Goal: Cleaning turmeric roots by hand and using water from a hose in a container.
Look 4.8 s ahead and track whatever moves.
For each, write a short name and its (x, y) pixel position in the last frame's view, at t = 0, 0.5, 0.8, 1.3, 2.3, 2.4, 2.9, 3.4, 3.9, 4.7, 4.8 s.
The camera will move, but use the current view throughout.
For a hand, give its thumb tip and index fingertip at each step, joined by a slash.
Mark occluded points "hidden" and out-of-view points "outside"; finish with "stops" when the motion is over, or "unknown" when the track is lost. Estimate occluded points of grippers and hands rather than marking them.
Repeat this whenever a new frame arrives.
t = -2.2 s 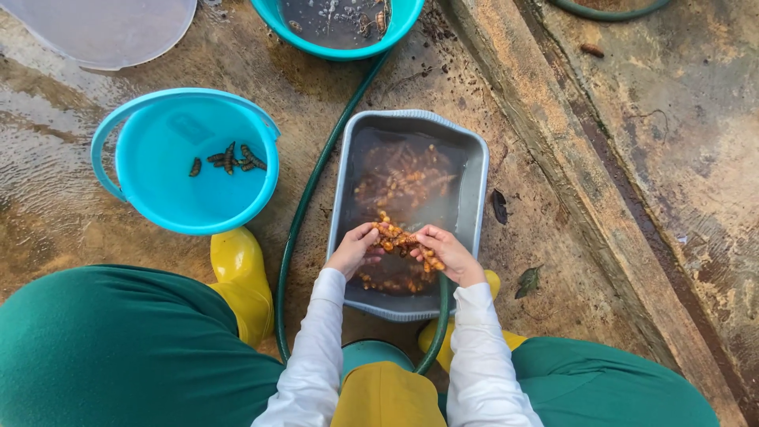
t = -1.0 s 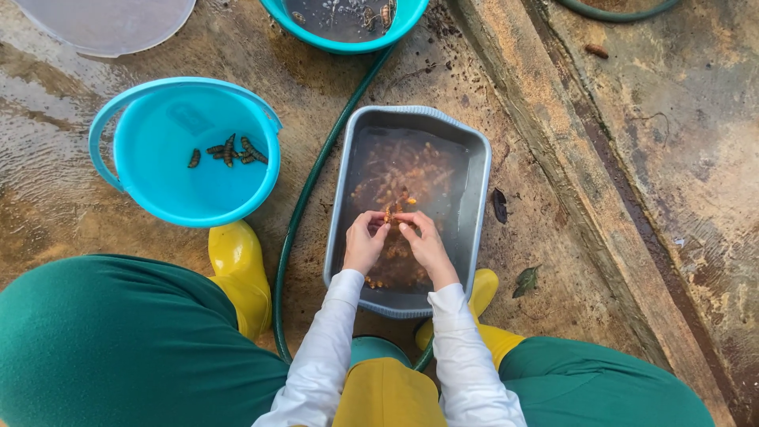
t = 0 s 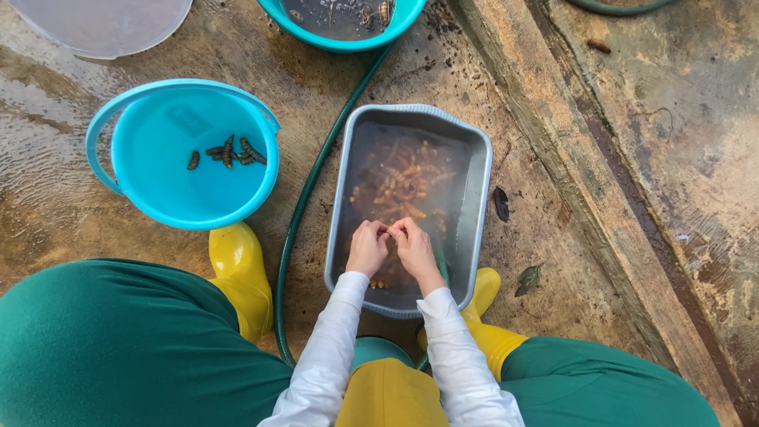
handful of turmeric roots: (385, 232) (374, 238) (372, 241) (380, 238) (157, 157) (195, 167) (195, 167) (195, 167) (195, 167) hidden hidden
handful of turmeric roots: hidden hidden hidden hidden (393, 252) (386, 249) (393, 241) (364, 230) (368, 237) (368, 218) (361, 220)
left hand: (385, 233)/(385, 230) (373, 240)/(370, 234) (373, 246)/(375, 237) (386, 243)/(381, 235) (178, 151)/(118, 154) (198, 154)/(112, 156) (387, 229)/(381, 218) (365, 237)/(357, 224) (366, 241)/(358, 228) (363, 221)/(358, 214) (359, 230)/(353, 215)
right hand: (393, 228)/(398, 229) (402, 244)/(407, 229) (399, 243)/(402, 233) (390, 246)/(390, 236) (392, 252)/(392, 238) (393, 245)/(393, 233) (399, 235)/(394, 233) (399, 263)/(405, 249) (373, 249)/(373, 227) (379, 234)/(378, 229) (372, 242)/(374, 237)

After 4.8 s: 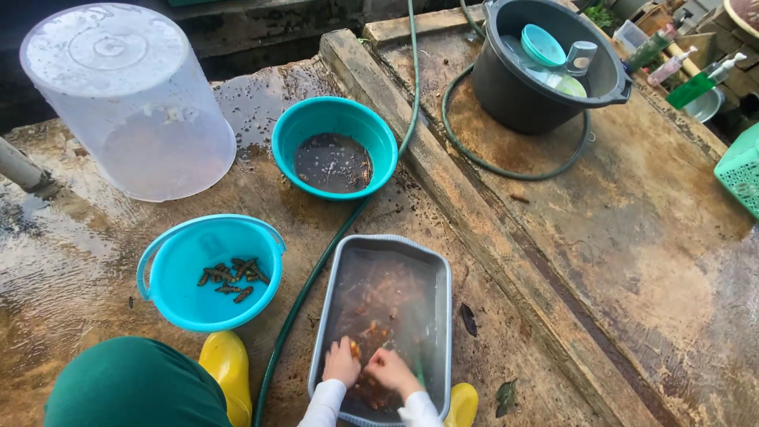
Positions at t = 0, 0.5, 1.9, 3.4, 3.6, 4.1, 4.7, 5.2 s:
handful of turmeric roots: (357, 350) (368, 336) (387, 343) (240, 280) stops
left hand: (356, 355)/(350, 341) (359, 346)/(354, 330) (372, 340)/(371, 333) (358, 371)/(359, 335) (360, 366)/(358, 343) (369, 347)/(369, 346) (370, 352)/(367, 348) (361, 360)/(355, 350)
right hand: (369, 368)/(370, 364) (378, 353)/(376, 340) (400, 339)/(395, 331) (372, 376)/(376, 344) (378, 366)/(381, 342) (388, 340)/(381, 331) (378, 355)/(381, 345) (387, 385)/(386, 360)

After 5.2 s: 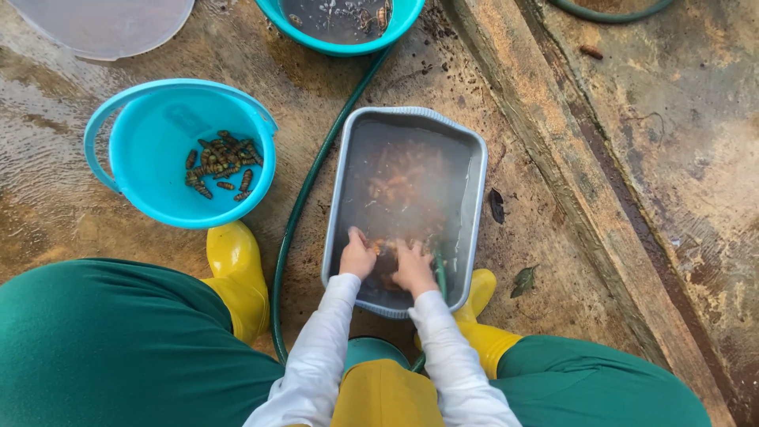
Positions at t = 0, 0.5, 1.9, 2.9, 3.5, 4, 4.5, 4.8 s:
turquoise bucket with handle: (192, 154) (192, 154) (192, 154) (267, 165) stops
handful of turmeric roots: (379, 248) (394, 234) (223, 161) (223, 161) hidden hidden hidden hidden
handful of turmeric roots: hidden hidden hidden (382, 250) (402, 236) (398, 258) (426, 241) (405, 261)
left hand: (370, 246)/(364, 236) (376, 234)/(371, 230) (226, 186)/(195, 164) (345, 200)/(317, 171) (367, 195)/(362, 178) (372, 263)/(370, 261) (383, 225)/(388, 224) (371, 238)/(371, 239)
right hand: (396, 271)/(397, 247) (414, 231)/(410, 226) (240, 162)/(245, 127) (378, 265)/(381, 247) (398, 243)/(395, 227) (394, 253)/(391, 251) (425, 220)/(420, 229) (400, 263)/(409, 249)

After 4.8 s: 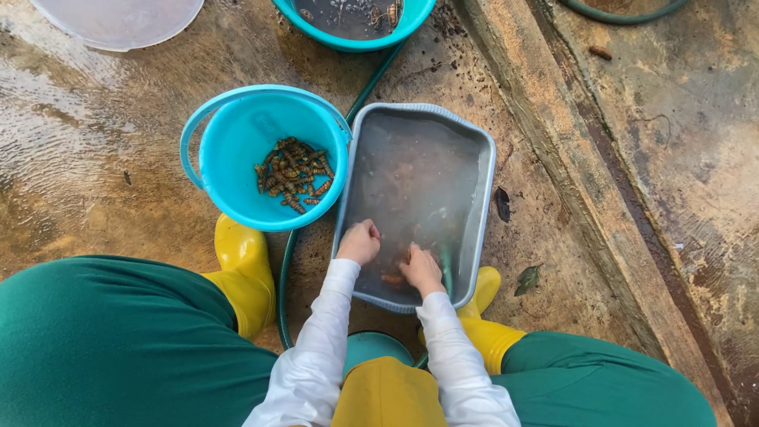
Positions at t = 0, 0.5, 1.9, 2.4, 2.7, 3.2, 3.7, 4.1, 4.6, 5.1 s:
handful of turmeric roots: (408, 257) (417, 230) hidden hidden hidden hidden hidden hidden hidden hidden
branched turmeric root: hidden hidden (415, 219) (409, 222) (416, 216) (411, 206) (414, 216) (410, 198) (406, 200) (401, 201)
left hand: (374, 234)/(374, 235) (381, 219)/(382, 217) (414, 228)/(411, 219) (407, 227)/(400, 226) (410, 223)/(410, 223) (409, 215)/(407, 210) (413, 218)/(404, 214) (407, 205)/(408, 182) (413, 207)/(406, 188) (398, 202)/(402, 185)
right hand: (402, 259)/(412, 245) (411, 217)/(408, 215) (423, 222)/(424, 217) (415, 221)/(419, 222) (441, 225)/(442, 226) (419, 223)/(419, 220) (419, 222)/(428, 224) (429, 226)/(427, 220) (415, 220)/(414, 219) (438, 218)/(437, 216)

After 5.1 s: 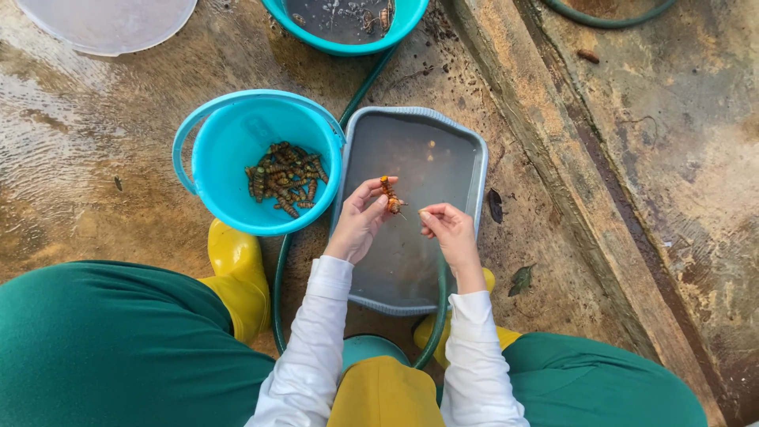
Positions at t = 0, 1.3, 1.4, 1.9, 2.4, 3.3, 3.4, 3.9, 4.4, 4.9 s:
branched turmeric root: (390, 197) (282, 156) hidden hidden hidden hidden hidden hidden hidden hidden
handful of turmeric roots: hidden hidden hidden hidden (397, 259) (388, 236) (393, 240) (393, 246) (391, 246) (389, 223)
left hand: (387, 198)/(390, 182) (300, 174)/(268, 143) (291, 174)/(252, 143) (378, 203)/(377, 189) (376, 259)/(369, 248) (372, 227)/(371, 225) (381, 238)/(373, 231) (382, 234)/(381, 234) (381, 233)/(379, 227) (375, 209)/(378, 206)
right hand: (427, 214)/(426, 212) (395, 26)/outside (397, 14)/outside (409, 243)/(417, 223) (398, 250)/(397, 239) (401, 245)/(399, 234) (390, 260)/(393, 247) (405, 247)/(401, 234) (394, 246)/(394, 232) (405, 221)/(403, 210)

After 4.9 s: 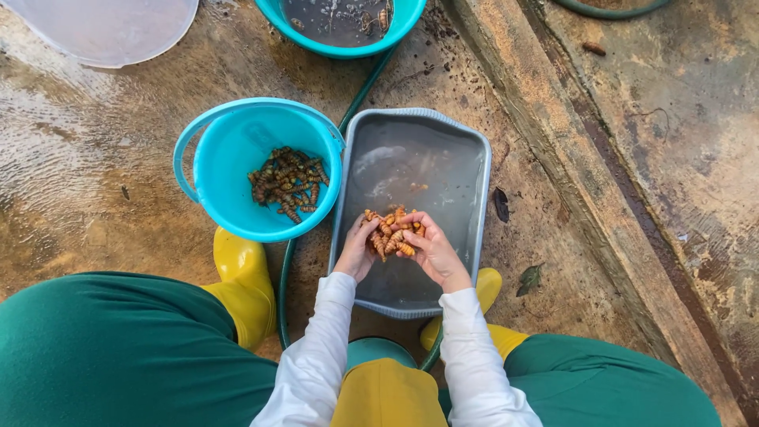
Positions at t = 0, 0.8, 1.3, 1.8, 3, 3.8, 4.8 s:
handful of turmeric roots: (390, 232) (388, 203) (283, 175) (283, 175) (283, 175) hidden hidden
handful of turmeric roots: hidden hidden hidden hidden (411, 230) (382, 236) (393, 222)
left hand: (374, 219)/(378, 215) (379, 192)/(373, 193) (316, 171)/(294, 153) (386, 239)/(375, 214) (390, 212)/(402, 210) (382, 219)/(390, 217) (388, 213)/(395, 209)
right hand: (406, 231)/(403, 220) (390, 207)/(390, 187) (396, 183)/(399, 157) (385, 244)/(390, 217) (432, 218)/(414, 209) (378, 203)/(371, 191) (399, 225)/(399, 224)

